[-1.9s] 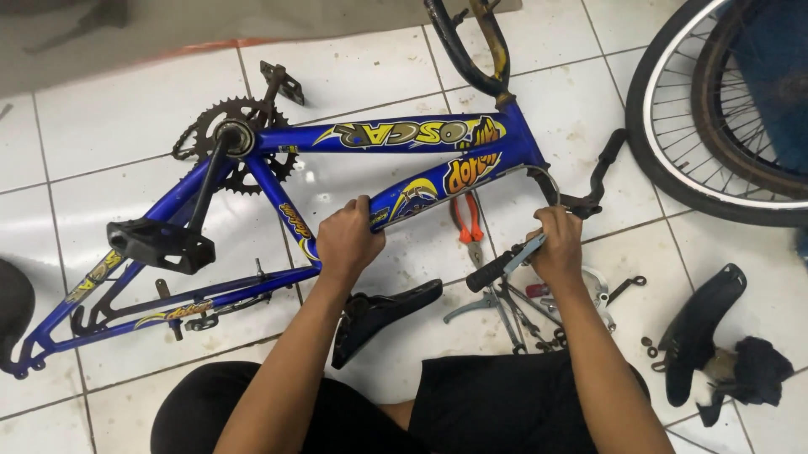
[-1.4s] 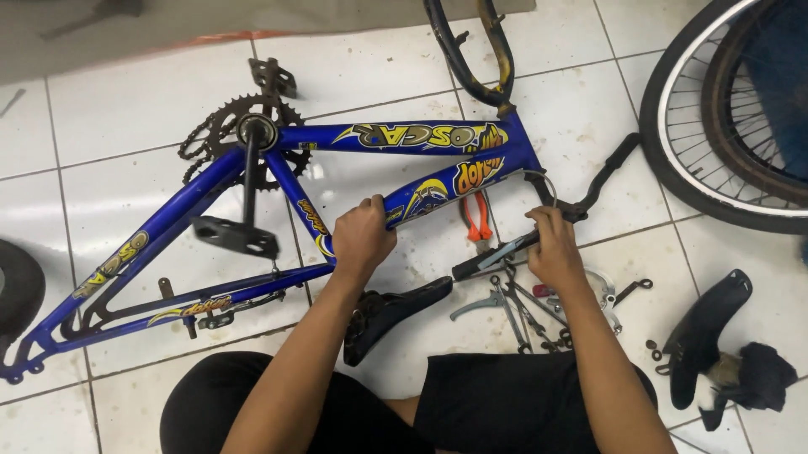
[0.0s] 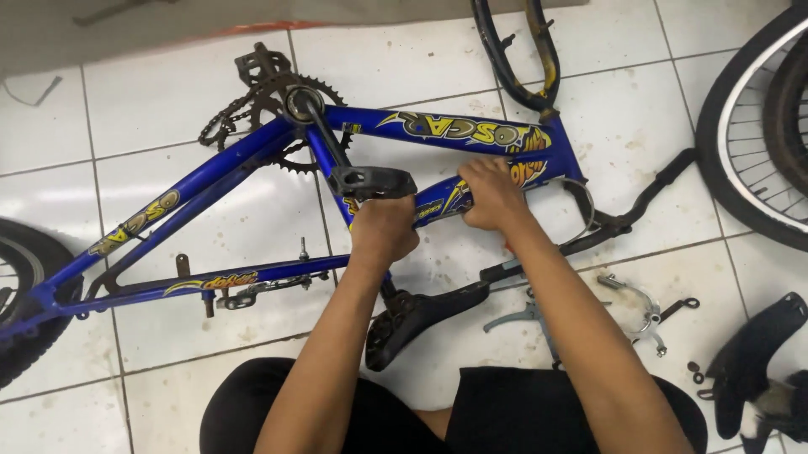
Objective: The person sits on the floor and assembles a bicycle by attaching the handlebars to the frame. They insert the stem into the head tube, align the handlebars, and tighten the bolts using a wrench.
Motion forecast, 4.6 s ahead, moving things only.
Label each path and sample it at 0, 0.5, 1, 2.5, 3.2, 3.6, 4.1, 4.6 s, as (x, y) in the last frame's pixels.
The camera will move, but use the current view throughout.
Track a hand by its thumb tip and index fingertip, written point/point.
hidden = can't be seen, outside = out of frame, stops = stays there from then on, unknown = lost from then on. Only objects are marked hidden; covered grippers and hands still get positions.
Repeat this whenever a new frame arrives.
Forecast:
blue bicycle frame: (394, 161) (379, 162) (379, 164) (371, 163) (387, 143) stops
silver brake caliper: (649, 309) (649, 309) (649, 309) (649, 309) (649, 309) (649, 309) (649, 309) (645, 253)
left hand: (399, 233)/(402, 211) (366, 228)/(379, 197) (363, 230)/(378, 193) (472, 203)/(458, 183) (620, 410)/(621, 377) outside outside (697, 425)/(694, 393)
right hand: (472, 211)/(459, 179) (448, 219)/(442, 189) (531, 203)/(546, 171) (524, 209)/(540, 200) (606, 396)/(608, 346) outside outside (714, 364)/(691, 336)

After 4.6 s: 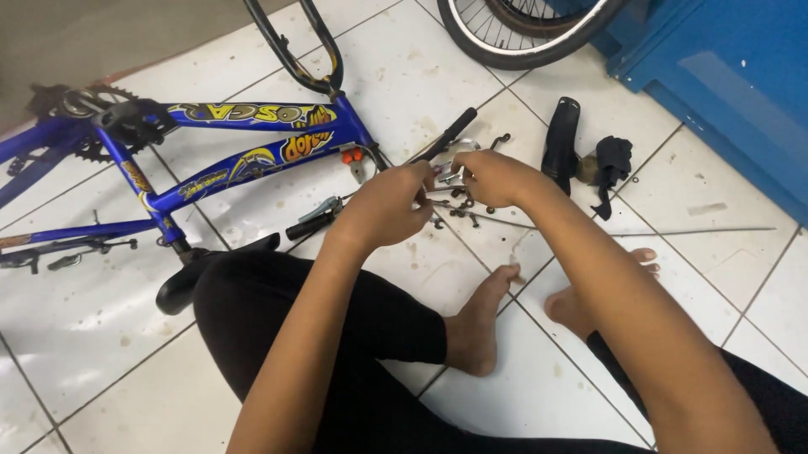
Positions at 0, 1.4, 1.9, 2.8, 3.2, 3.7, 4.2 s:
black handlebar: (427, 154) (396, 166) (412, 158) (418, 165) (392, 158) (423, 109) (423, 109)
silver brake caliper: (461, 151) (491, 159) (494, 121) (440, 121) (399, 153) (393, 151) (384, 169)
left hand: (426, 207)/(427, 191) (387, 190)/(386, 167) (369, 178)/(383, 153) (367, 175)/(373, 157) (353, 180)/(358, 185) (403, 160)/(396, 139) (371, 134)/(373, 117)
right hand: (471, 180)/(459, 173) (487, 148)/(481, 130) (500, 114)/(491, 102) (458, 110)/(449, 101) (405, 137)/(390, 118) (394, 143)/(390, 123) (394, 141)/(390, 116)

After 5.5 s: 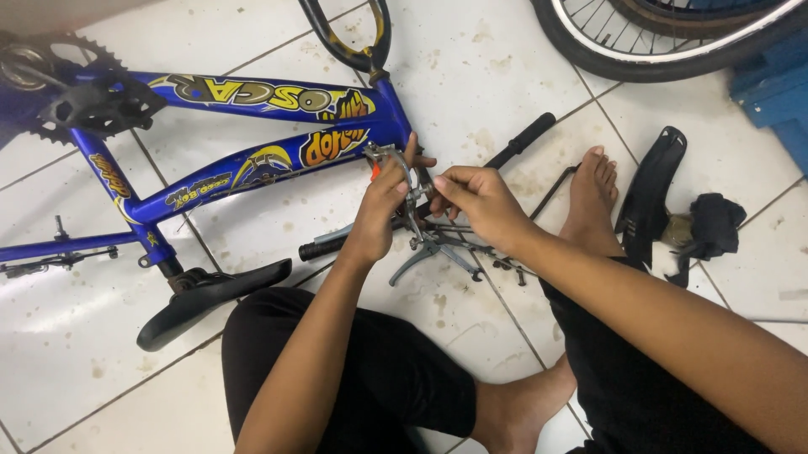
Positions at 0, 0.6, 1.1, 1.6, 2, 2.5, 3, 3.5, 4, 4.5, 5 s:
left hand: (409, 186)/(422, 140) (429, 195)/(417, 138) (423, 189)/(419, 138) (425, 195)/(421, 140) (425, 197)/(421, 142) (427, 199)/(425, 145) (426, 199)/(426, 148) (422, 197)/(422, 148) (417, 189)/(422, 151) stops
right hand: (436, 177)/(432, 199) (434, 181)/(427, 195) (432, 185)/(424, 192) (432, 186)/(426, 211) (433, 191)/(427, 210) (434, 189)/(424, 212) (432, 187)/(429, 217) (428, 188)/(427, 208) (429, 195)/(427, 201) (437, 192)/(430, 191) (438, 189)/(432, 204)

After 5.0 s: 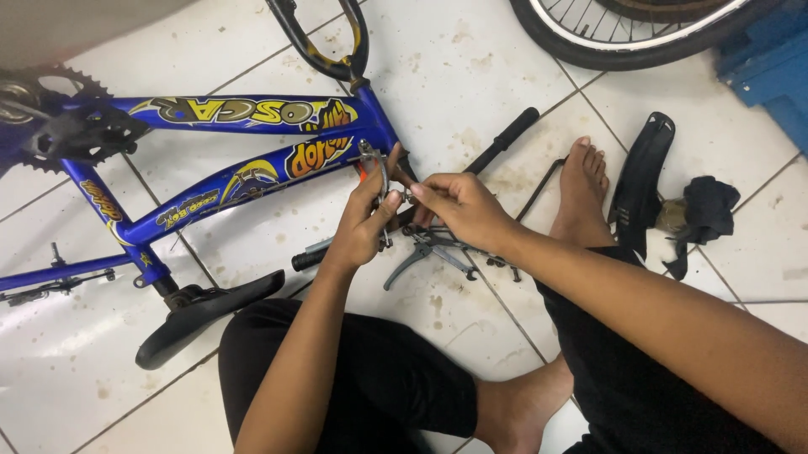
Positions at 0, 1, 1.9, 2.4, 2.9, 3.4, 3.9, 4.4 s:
right hand: (417, 190)/(412, 206) (416, 189)/(412, 209) (414, 200)/(411, 196) (412, 200)/(413, 188) (426, 185)/(416, 181) (403, 205)/(399, 199) (407, 200)/(402, 203) (398, 188)/(409, 222)

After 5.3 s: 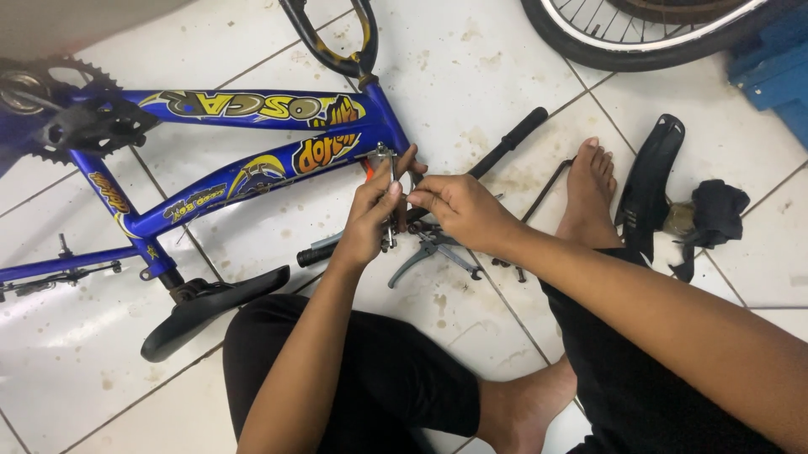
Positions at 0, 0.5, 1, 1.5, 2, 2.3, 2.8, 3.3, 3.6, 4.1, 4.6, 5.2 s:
silver brake caliper: (394, 184) (369, 193) (346, 198) (349, 194) (355, 185) (359, 171) (355, 154) (347, 151) (363, 154) (451, 218) outside outside
small metal nut: hidden hidden hidden hidden (458, 156) hidden hidden hidden hidden hidden (469, 185) (469, 185)
left hand: (399, 185)/(416, 149) (364, 170)/(387, 139) (342, 163)/(367, 135) (350, 175)/(375, 181) (348, 160)/(374, 184) (347, 156)/(374, 153) (373, 157)/(370, 142) (384, 171)/(385, 142) (404, 196)/(399, 194) (459, 288)/(443, 222) outside/(358, 355) outside
right hand: (415, 191)/(414, 212) (429, 175)/(428, 197) (466, 171)/(475, 185) (451, 149)/(463, 153) (459, 161)/(472, 163) (432, 131)/(438, 149) (379, 170)/(383, 160) (375, 161)/(391, 154) (388, 158)/(410, 177) (472, 210)/(503, 250) outside unknown

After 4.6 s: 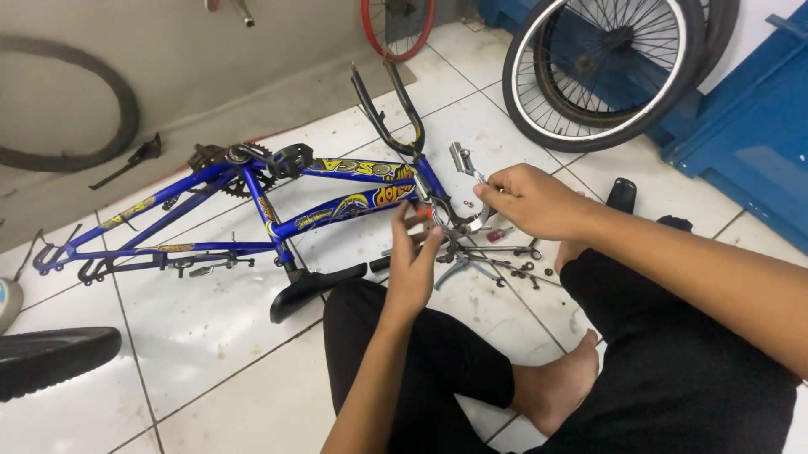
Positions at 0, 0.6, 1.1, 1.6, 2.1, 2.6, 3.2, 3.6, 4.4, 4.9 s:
black handlebar: (462, 230) (462, 230) (462, 230) (462, 230) (462, 230) (462, 230) (463, 243) (461, 253) (458, 252) (455, 240)
silver brake caliper: (465, 218) (497, 273) (485, 288) (486, 291) (486, 240) (465, 207) (435, 165) (402, 184) (395, 178) (384, 146)
left hand: (441, 227)/(410, 204) (489, 286)/(461, 223) (483, 307)/(441, 239) (472, 292)/(437, 240) (457, 227)/(454, 204) (439, 185)/(442, 181) (414, 145)/(419, 142) (385, 167)/(388, 163) (373, 168)/(374, 163) (356, 129)/(355, 122)
right hand: (482, 192)/(505, 221) (531, 231)/(559, 277) (509, 248)/(538, 279) (501, 245)/(536, 279) (508, 199)/(519, 228) (459, 219)/(466, 224) (428, 249)/(422, 231) (432, 257)/(428, 259) (427, 256)/(423, 255) (430, 251)/(423, 247)

